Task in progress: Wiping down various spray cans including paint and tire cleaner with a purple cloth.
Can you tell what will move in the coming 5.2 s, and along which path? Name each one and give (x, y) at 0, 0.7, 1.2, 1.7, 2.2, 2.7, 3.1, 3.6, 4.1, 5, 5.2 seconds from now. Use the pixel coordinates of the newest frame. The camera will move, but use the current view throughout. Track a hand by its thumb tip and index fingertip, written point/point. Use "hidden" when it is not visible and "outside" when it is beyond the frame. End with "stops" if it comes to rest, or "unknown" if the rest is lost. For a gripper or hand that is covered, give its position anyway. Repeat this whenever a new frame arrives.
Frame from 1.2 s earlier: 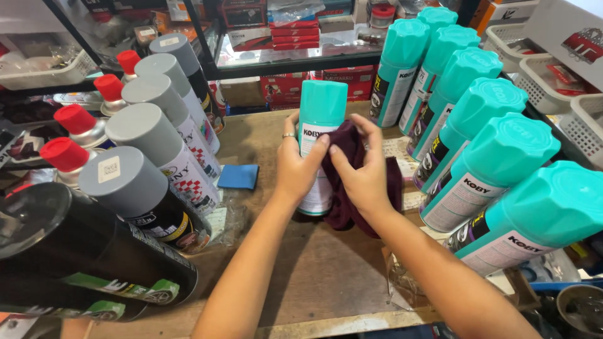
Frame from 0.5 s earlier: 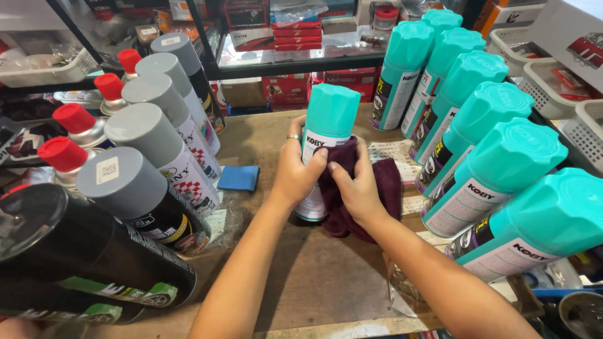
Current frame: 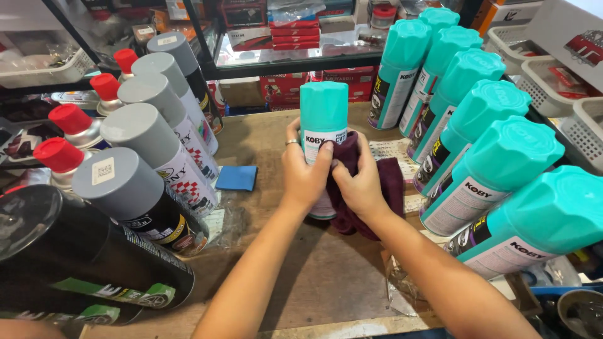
left hand: (333, 147)/(308, 120) (330, 143)/(316, 126) (325, 145)/(313, 123) (324, 147)/(316, 125) (322, 146)/(316, 121) (326, 145)/(314, 122) (326, 145)/(315, 123) (329, 151)/(320, 121) (329, 150)/(321, 123) (328, 150)/(318, 122) (316, 148)/(322, 117)
right hand: (328, 164)/(335, 132) (321, 163)/(331, 135) (314, 167)/(330, 136) (313, 167)/(332, 135) (314, 167)/(333, 132) (314, 167)/(333, 133) (317, 165)/(334, 135) (332, 159)/(340, 143) (326, 160)/(337, 144) (326, 158)/(340, 140) (331, 155)/(342, 137)

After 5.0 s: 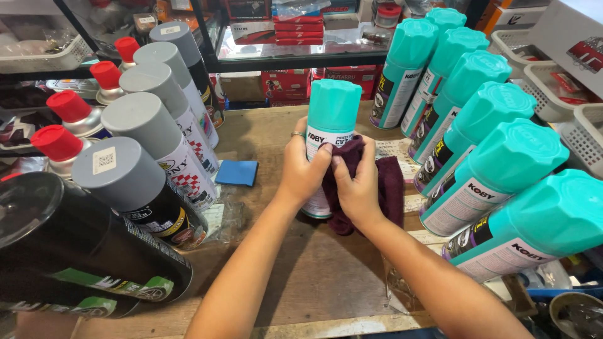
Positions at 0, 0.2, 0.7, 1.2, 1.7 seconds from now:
teal Koby spray can: (327, 149) (330, 147) (339, 152) stops
left hand: (334, 148)/(324, 119) (321, 145)/(328, 114) (328, 148)/(333, 116) (345, 160)/(331, 118) (346, 151)/(330, 119)
right hand: (331, 155)/(346, 138) (336, 153)/(348, 135) (339, 151)/(352, 134) (341, 156)/(354, 134) (346, 152)/(353, 138)

